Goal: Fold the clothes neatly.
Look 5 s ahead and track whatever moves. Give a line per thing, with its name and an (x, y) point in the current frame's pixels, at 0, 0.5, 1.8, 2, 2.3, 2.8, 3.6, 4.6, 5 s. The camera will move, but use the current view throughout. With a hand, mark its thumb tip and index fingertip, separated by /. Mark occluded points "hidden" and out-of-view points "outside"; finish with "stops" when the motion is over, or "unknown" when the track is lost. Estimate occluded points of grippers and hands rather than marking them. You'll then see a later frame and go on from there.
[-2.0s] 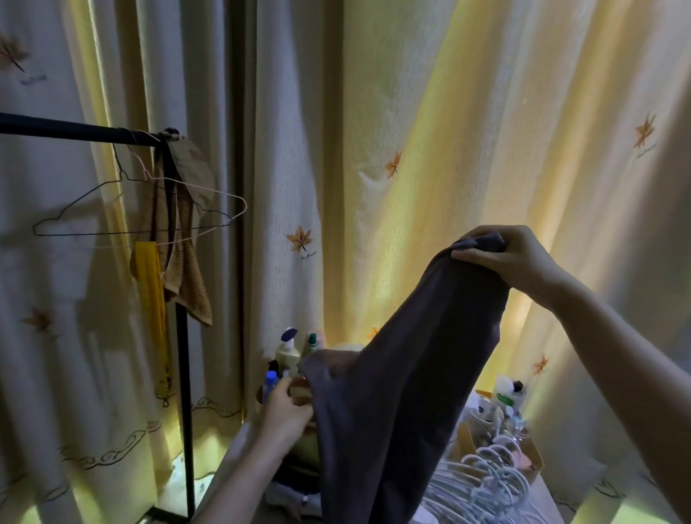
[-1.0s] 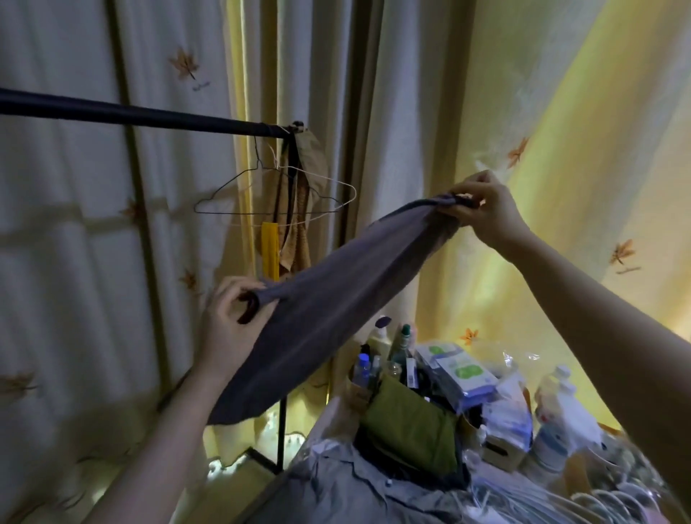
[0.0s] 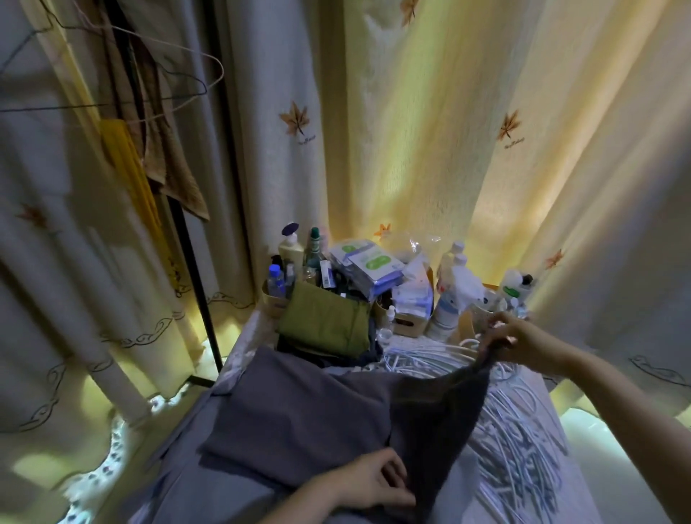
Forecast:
dark purple-gray T-shirt: (340, 421) (327, 426) (305, 437) (296, 432) (289, 428) (320, 413) (327, 299) (323, 310) (323, 310)
light gray button-up shirt: (232, 492) (232, 492) (232, 492) (232, 492) (232, 492) (232, 492) (232, 492) (285, 401) (280, 443)
left hand: (415, 502)/(405, 482) (286, 380)/(290, 388) (352, 391)/(352, 392) (295, 386)/(299, 376) (282, 378)/(283, 363) (293, 397)/(302, 329) (296, 297)/(292, 273) (252, 402)/(248, 401) (265, 410)/(257, 400)
right hand: (493, 362)/(484, 361) (359, 379)/(356, 350) (316, 425)/(329, 387) (346, 413)/(348, 412) (296, 452)/(299, 453) (332, 421)/(325, 389) (360, 306)/(377, 281) (379, 432)/(384, 431) (366, 424)/(368, 406)

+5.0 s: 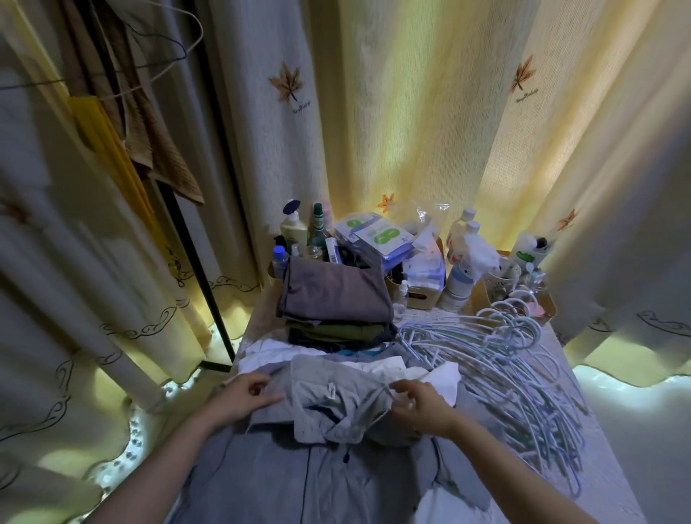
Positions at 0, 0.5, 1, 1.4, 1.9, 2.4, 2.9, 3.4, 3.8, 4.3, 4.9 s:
light gray button-up shirt: (329, 459) (335, 475) (375, 376) (329, 254) (414, 301) (441, 379) hidden hidden hidden (388, 194) (425, 167)
left hand: (286, 399)/(276, 388) (290, 352)/(281, 343) (263, 245)/(268, 234) outside (270, 190)/(269, 187) (345, 253)/(349, 253) (372, 325)/(349, 269) (359, 330)/(346, 281) (366, 310)/(383, 285) (299, 196)/(301, 169) (385, 75)/(384, 136)
right hand: (390, 404)/(389, 385) (366, 407)/(372, 376) (437, 248)/(438, 242) (536, 74)/(492, 60) (487, 184)/(474, 183) (364, 271)/(367, 260) (390, 274)/(357, 298) (374, 301)/(351, 294) (364, 335)/(341, 259) outside outside

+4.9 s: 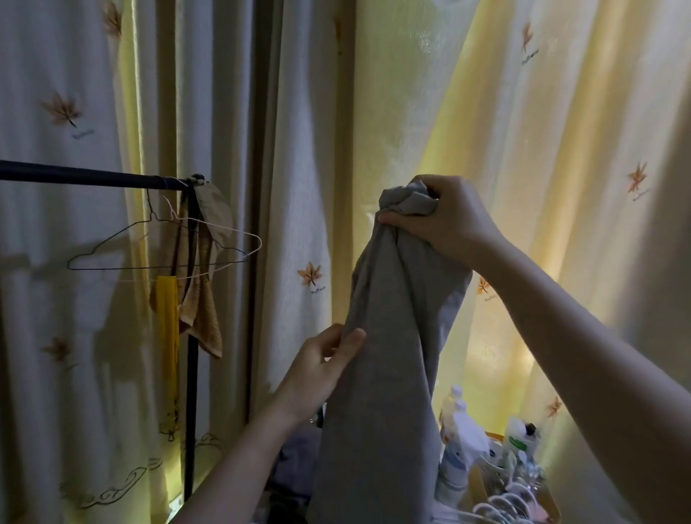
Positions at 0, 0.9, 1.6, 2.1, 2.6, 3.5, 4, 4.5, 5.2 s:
light gray button-up shirt: (389, 373) (412, 392) (378, 295) (379, 356) (399, 408) (259, 351) (320, 483) outside outside
left hand: (367, 326)/(369, 345) (278, 398)/(288, 392) (235, 205)/(236, 193) unknown
right hand: (384, 216)/(405, 212) (452, 295)/(453, 277) (474, 155)/(474, 145) (448, 220)/(453, 218) (467, 241)/(465, 239) (380, 244)/(388, 226) (428, 358)/(422, 352) (513, 495)/(491, 477) outside

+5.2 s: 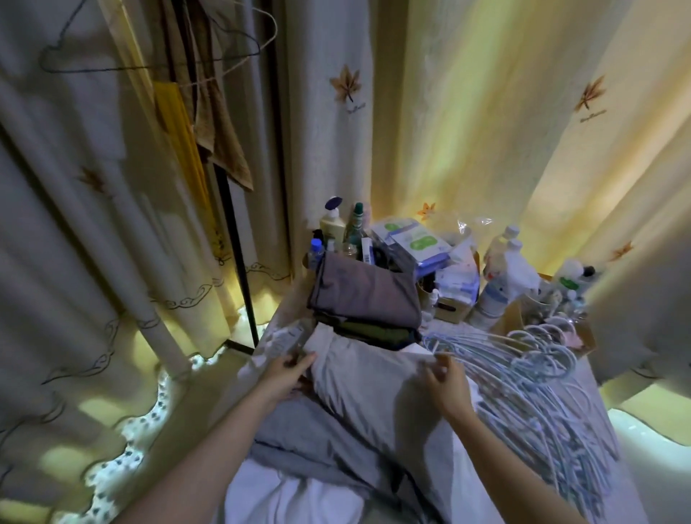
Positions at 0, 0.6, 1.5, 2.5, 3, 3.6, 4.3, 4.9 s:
light gray button-up shirt: (362, 416) (355, 401) (273, 366) (359, 300) (365, 259) (362, 265) (377, 272) (377, 272)
white T-shirt with maroon logo: (308, 499) (308, 499) (308, 499) (308, 499) (308, 499) (308, 499) (360, 393) (359, 413)
left hand: (317, 355)/(312, 360) (358, 394)/(368, 359) (283, 348)/(273, 323) (324, 299)/(322, 283) (330, 261)/(310, 231) (324, 286)/(320, 262) (316, 378)/(310, 373) (310, 349)/(310, 343)
right hand: (427, 374)/(431, 366) (412, 420)/(417, 421) (296, 407)/(313, 406) (422, 327)/(425, 327) (413, 266)/(436, 254) (393, 305)/(396, 285) (430, 394)/(436, 400) (424, 391)/(436, 404)

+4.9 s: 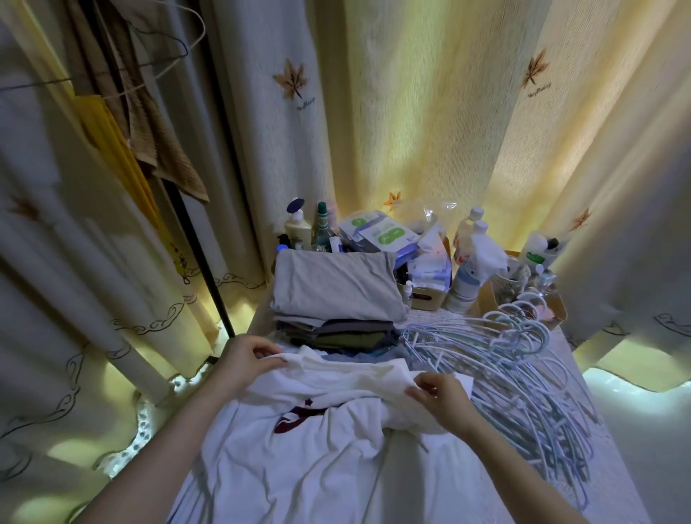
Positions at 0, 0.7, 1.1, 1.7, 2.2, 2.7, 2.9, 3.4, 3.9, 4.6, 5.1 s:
white T-shirt with maroon logo: (329, 438) (364, 379) (399, 454) hidden hidden hidden hidden (315, 362) hidden (421, 133) (417, 174)
left hand: (285, 364)/(284, 358) (258, 210)/(249, 205) (270, 275)/(265, 275) (349, 325)/(353, 324) (372, 372)/(372, 360) (378, 389)/(382, 379) (377, 386)/(386, 387) (355, 325)/(313, 240) (362, 289)/(353, 278) (209, 89)/(203, 69) (234, 193)/(218, 117)
right hand: (405, 389)/(419, 401) (474, 237)/(487, 236) (471, 286)/(480, 294) (353, 331)/(361, 343) (372, 366)/(374, 373) (390, 362)/(388, 380) (382, 384)/(377, 318) (356, 188)/(353, 194) outside/(377, 1) outside outside

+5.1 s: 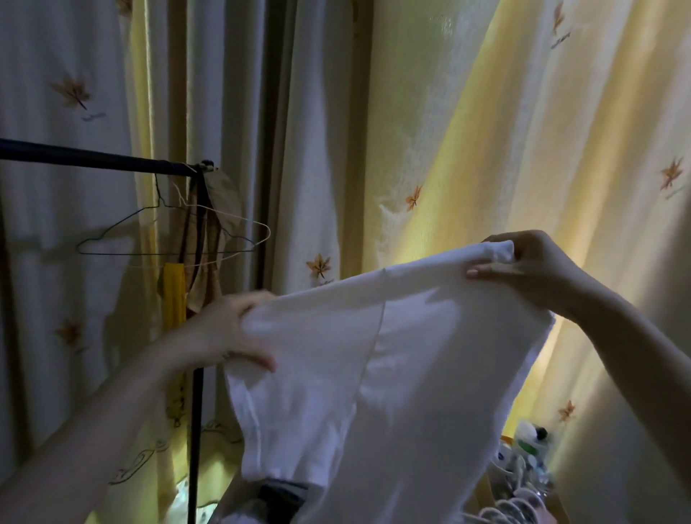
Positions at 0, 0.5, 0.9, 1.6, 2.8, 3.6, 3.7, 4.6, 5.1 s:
white T-shirt with maroon logo: (399, 384) (370, 375) (375, 446) (254, 439) outside outside outside outside outside
left hand: (283, 366)/(284, 315) (262, 340)/(297, 357) (300, 396)/(319, 392) (197, 408)/(194, 393) outside outside outside outside outside
right hand: (461, 272)/(473, 273) (472, 249)/(455, 261) (475, 272)/(458, 282) (383, 314)/(358, 307) outside outside outside (366, 517)/outside (380, 493)/(375, 503)

